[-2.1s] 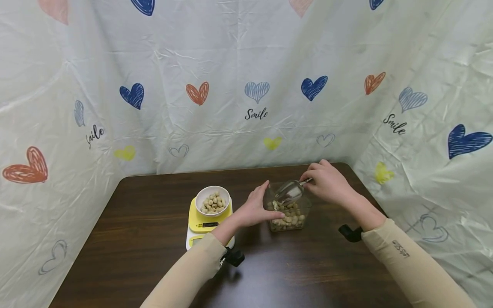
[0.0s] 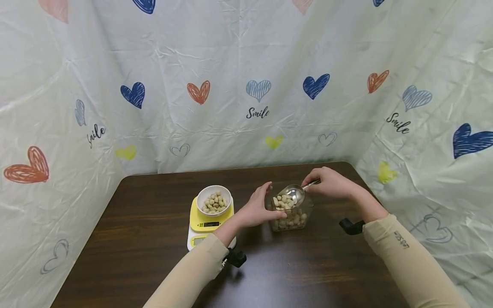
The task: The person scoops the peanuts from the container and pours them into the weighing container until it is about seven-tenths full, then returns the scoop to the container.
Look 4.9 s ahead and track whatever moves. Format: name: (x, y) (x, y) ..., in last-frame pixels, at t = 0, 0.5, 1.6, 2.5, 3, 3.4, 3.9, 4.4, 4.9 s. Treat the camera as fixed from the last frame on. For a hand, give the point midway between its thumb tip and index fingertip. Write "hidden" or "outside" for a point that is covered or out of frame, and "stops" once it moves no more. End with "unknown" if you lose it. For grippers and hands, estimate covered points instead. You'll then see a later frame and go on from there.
metal scoop: (291, 197) (292, 194) (295, 190) (297, 189) (293, 183) (287, 180) (276, 180) (259, 182) (245, 185)
left hand: (285, 197) (285, 197) (285, 197) (285, 197) (282, 195) (270, 195) (229, 197) (211, 201) (212, 202)
right hand: (311, 189) (312, 186) (316, 182) (320, 182) (317, 177) (312, 174) (301, 176) (284, 179) (268, 181)

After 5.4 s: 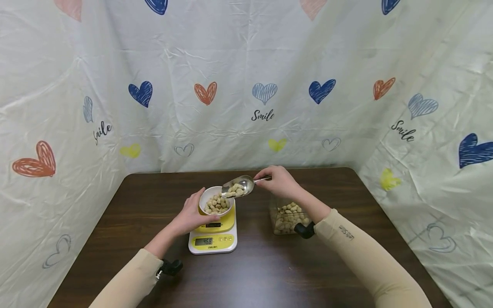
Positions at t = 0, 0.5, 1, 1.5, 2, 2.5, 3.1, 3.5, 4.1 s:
metal scoop: (240, 186) (237, 185) (239, 184) (244, 182) (252, 182) (282, 178) (299, 192) (297, 198) (291, 203)
left hand: (217, 202) (218, 202) (217, 203) (218, 203) (217, 203) (227, 193) (276, 202) unknown
right hand: (262, 181) (256, 180) (259, 179) (264, 178) (273, 178) (306, 174) (319, 186) (316, 191) (306, 198)

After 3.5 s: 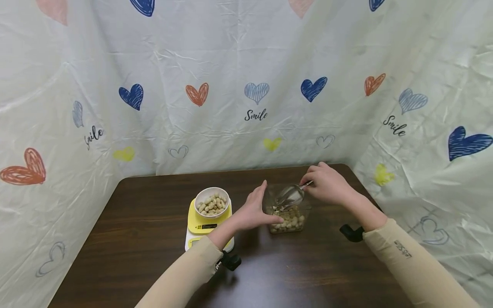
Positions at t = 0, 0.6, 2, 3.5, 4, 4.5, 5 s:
metal scoop: (291, 197) (286, 202) (292, 194) (291, 182) (273, 181) (252, 184) (241, 189)
right hand: (310, 189) (300, 196) (314, 188) (315, 178) (298, 178) (276, 180) (263, 184)

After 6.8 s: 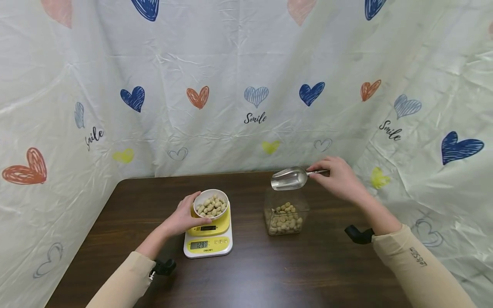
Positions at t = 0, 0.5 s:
metal scoop: (291, 179) (291, 196)
right hand: (315, 173) (310, 189)

